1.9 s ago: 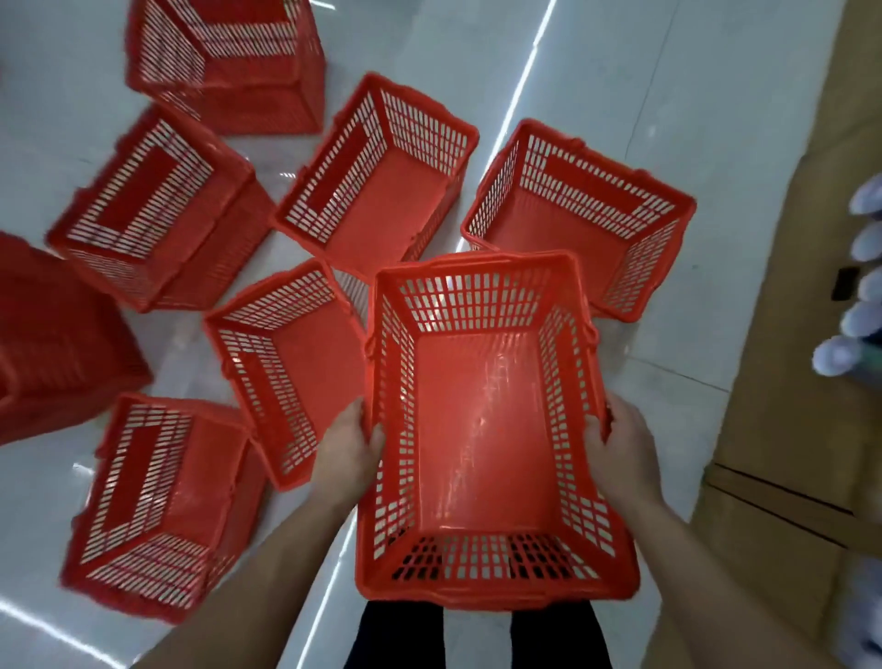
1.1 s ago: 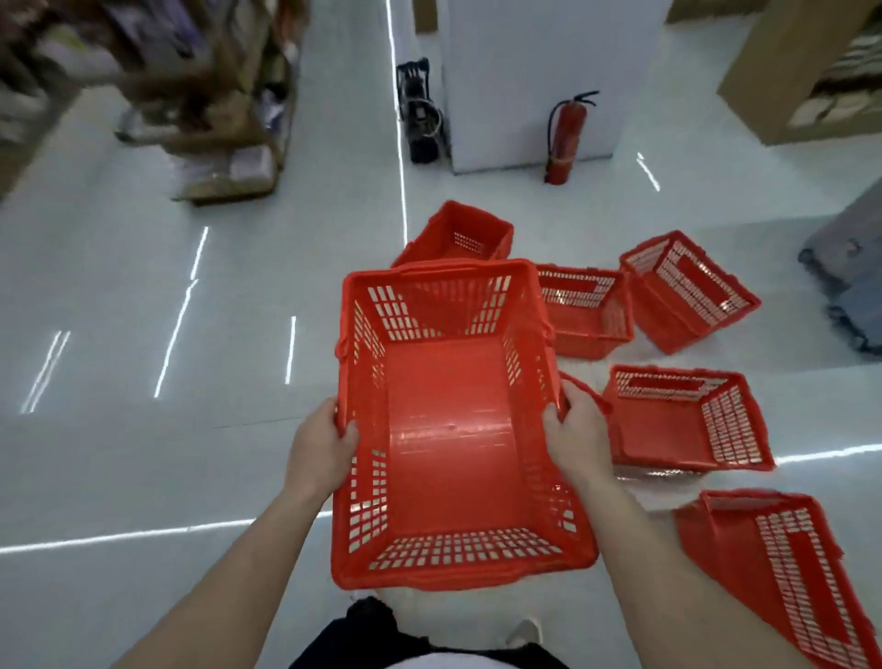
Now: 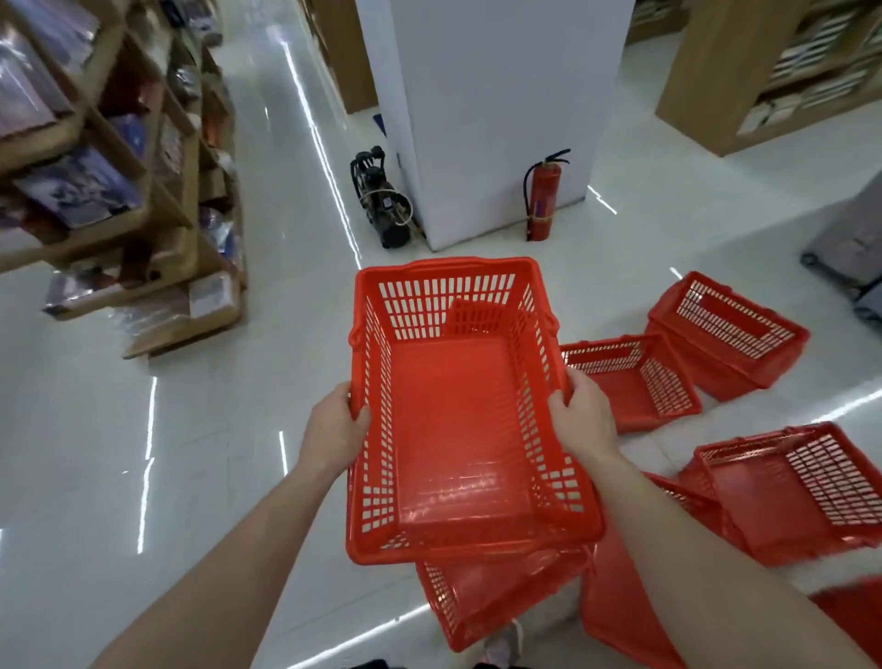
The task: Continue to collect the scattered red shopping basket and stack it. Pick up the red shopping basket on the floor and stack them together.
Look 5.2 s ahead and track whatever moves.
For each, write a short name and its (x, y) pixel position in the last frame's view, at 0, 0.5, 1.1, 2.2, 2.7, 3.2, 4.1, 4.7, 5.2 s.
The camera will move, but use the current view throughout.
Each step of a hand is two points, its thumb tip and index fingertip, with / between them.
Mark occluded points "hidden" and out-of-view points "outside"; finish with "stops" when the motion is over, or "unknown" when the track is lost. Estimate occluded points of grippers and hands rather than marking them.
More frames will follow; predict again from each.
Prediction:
red shopping basket: (466, 410) (492, 358) (494, 370) (462, 356) (462, 356) hidden hidden hidden hidden
red shopping basket: (496, 590) (496, 590) (496, 590) (496, 553) (511, 525) (513, 362) (483, 358) (462, 367) (462, 367)
left hand: (377, 397)/(366, 386) (430, 310)/(428, 304) (434, 349)/(435, 344) (471, 498)/(472, 492) (485, 447)/(490, 444) (446, 316)/(450, 312) (429, 356)/(429, 349) (537, 460)/(538, 442) (608, 558)/(597, 530)
right hand: (558, 392)/(558, 373) (541, 336)/(550, 320) (510, 370)/(519, 359) (526, 601)/(527, 597) (586, 555)/(583, 547) (574, 357)/(578, 347) (502, 378)/(519, 370) (617, 582)/(636, 590) (691, 653)/(712, 665)

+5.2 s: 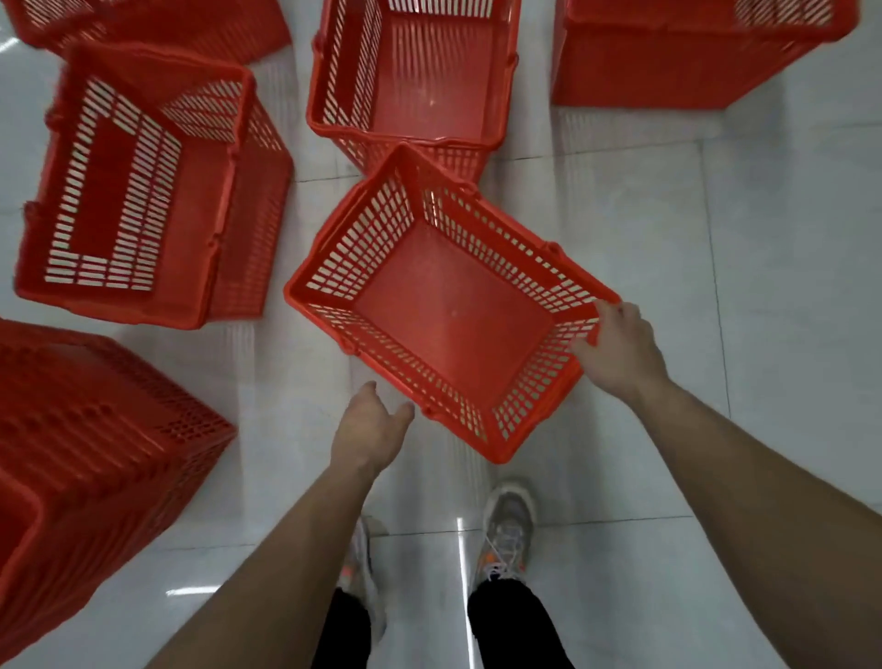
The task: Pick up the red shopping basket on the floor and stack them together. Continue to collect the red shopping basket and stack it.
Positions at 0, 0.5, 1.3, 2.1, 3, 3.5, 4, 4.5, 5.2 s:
red shopping basket: (452, 303) (427, 351) (272, 390) outside outside outside outside outside hidden
red shopping basket: (154, 190) (154, 190) (154, 190) (154, 190) (154, 190) (181, 191) (256, 230) (173, 221) outside
left hand: (409, 398)/(369, 382) (351, 394)/(328, 382) outside outside outside (71, 231)/(21, 220) (128, 248)/(115, 251) outside unknown
right hand: (572, 339)/(593, 311) (513, 346)/(542, 339) (140, 223)/(172, 227) outside (119, 215)/(178, 178) (197, 211)/(242, 182) (266, 164)/(275, 161) (77, 11)/(104, 35) unknown

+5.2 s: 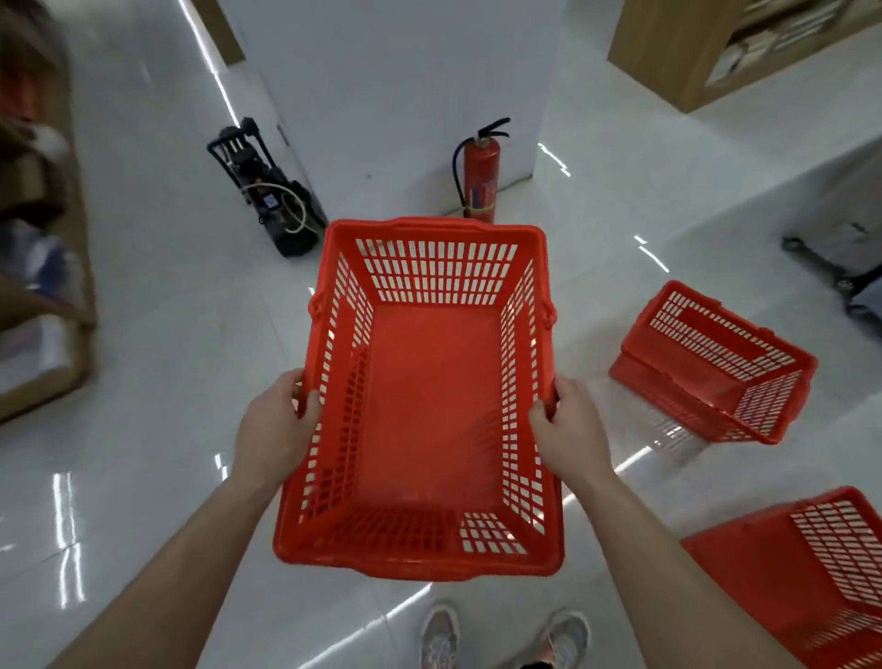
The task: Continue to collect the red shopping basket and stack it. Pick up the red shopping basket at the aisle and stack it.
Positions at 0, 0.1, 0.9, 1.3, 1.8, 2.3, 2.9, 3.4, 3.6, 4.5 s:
red shopping basket: (425, 397) (394, 406) (409, 431) stops
left hand: (318, 385)/(309, 373) (290, 399)/(279, 389) (368, 483)/(346, 445) outside/(585, 607) unknown
right hand: (538, 398)/(533, 388) (494, 411)/(493, 402) (478, 505)/(490, 481) outside unknown

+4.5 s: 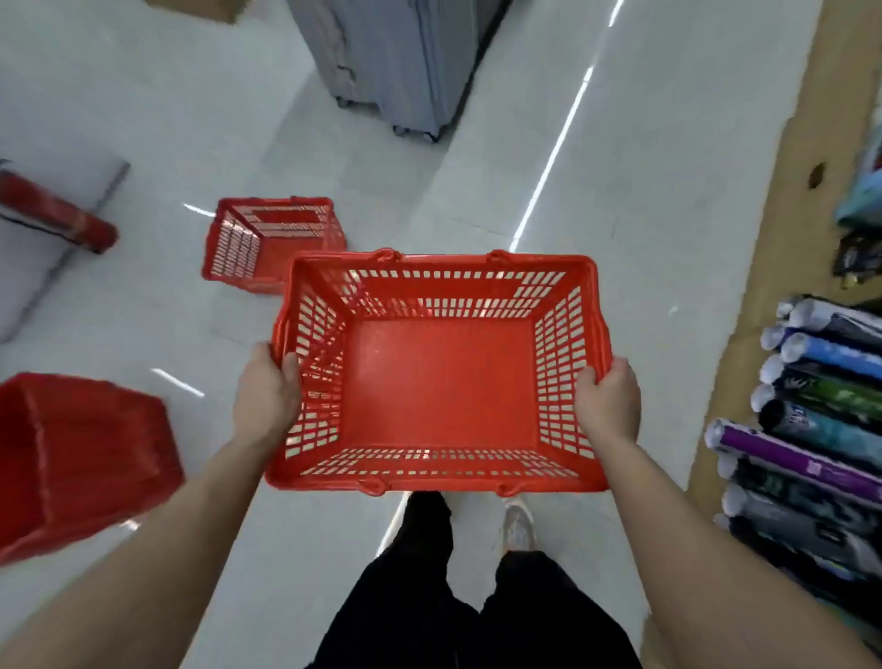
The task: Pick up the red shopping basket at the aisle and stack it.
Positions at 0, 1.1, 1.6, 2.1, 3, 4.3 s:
red shopping basket: (441, 375) outside outside outside outside outside
left hand: (289, 354)/(279, 360) outside outside outside outside outside
right hand: (590, 366)/(600, 368) outside outside outside outside outside

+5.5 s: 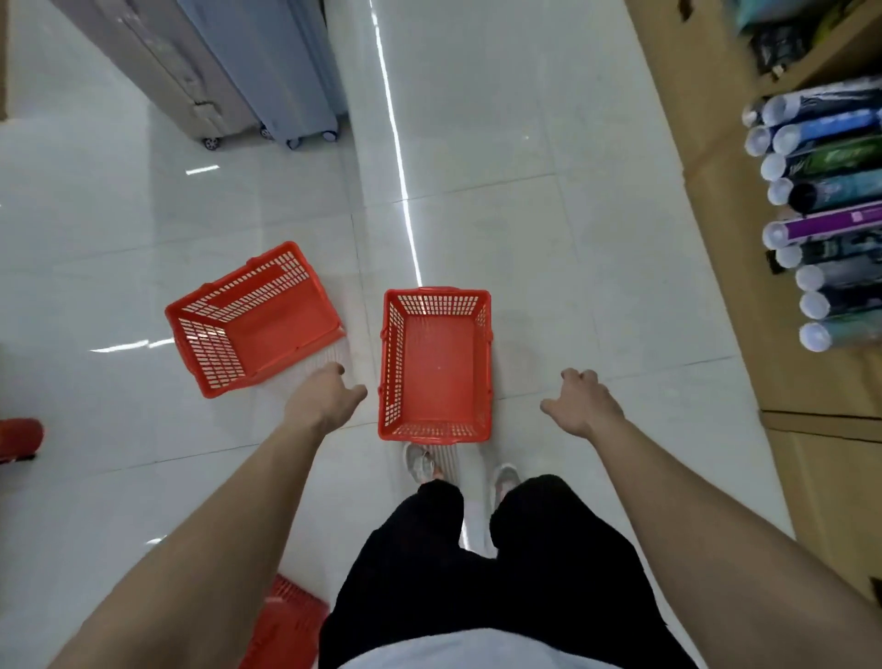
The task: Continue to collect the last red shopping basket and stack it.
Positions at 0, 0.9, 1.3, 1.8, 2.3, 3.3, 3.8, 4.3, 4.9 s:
red shopping basket: (436, 366) (441, 358) (423, 357) (323, 399) outside outside outside outside outside
left hand: (362, 386)/(337, 371) (388, 357)/(384, 360) (357, 348)/(354, 352) (223, 502)/(224, 503) outside outside outside outside outside
right hand: (543, 401)/(568, 378) (483, 362)/(484, 364) (477, 327)/(481, 333) (378, 319)/(386, 323) outside outside outside outside outside/(141, 592)

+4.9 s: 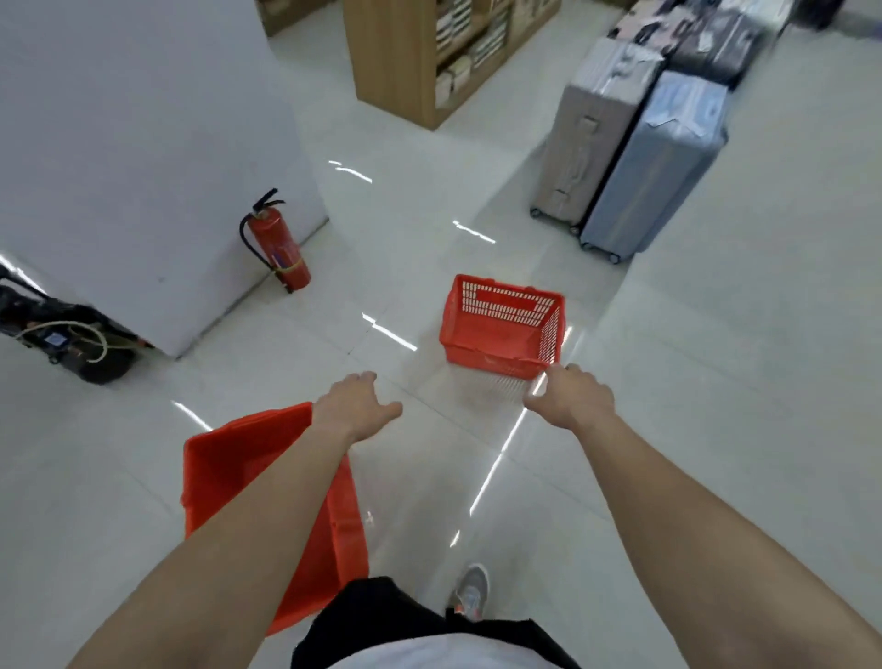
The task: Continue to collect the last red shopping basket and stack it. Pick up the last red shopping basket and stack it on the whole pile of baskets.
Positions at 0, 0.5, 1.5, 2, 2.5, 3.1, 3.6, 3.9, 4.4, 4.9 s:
red shopping basket: (503, 327) (503, 327) (503, 327) (501, 320) (474, 247) (374, 350) (265, 479) (225, 491) (241, 506) (252, 510)
left hand: (400, 404)/(372, 374) (480, 300)/(453, 282) (460, 299)/(441, 294) (450, 297)/(440, 298) (402, 260)/(387, 264) (326, 478)/(315, 494) (239, 659)/outside (208, 657)/outside (231, 626)/(232, 654) (271, 613)/(266, 652)
right hand: (524, 399)/(547, 381) (593, 323)/(616, 316) (551, 322)/(567, 324) (559, 322)/(566, 322) (545, 213)/(548, 212) (399, 233)/(392, 233) (240, 340)/(233, 332) (189, 371)/(189, 363) (222, 415)/(215, 411) (262, 415)/(252, 409)

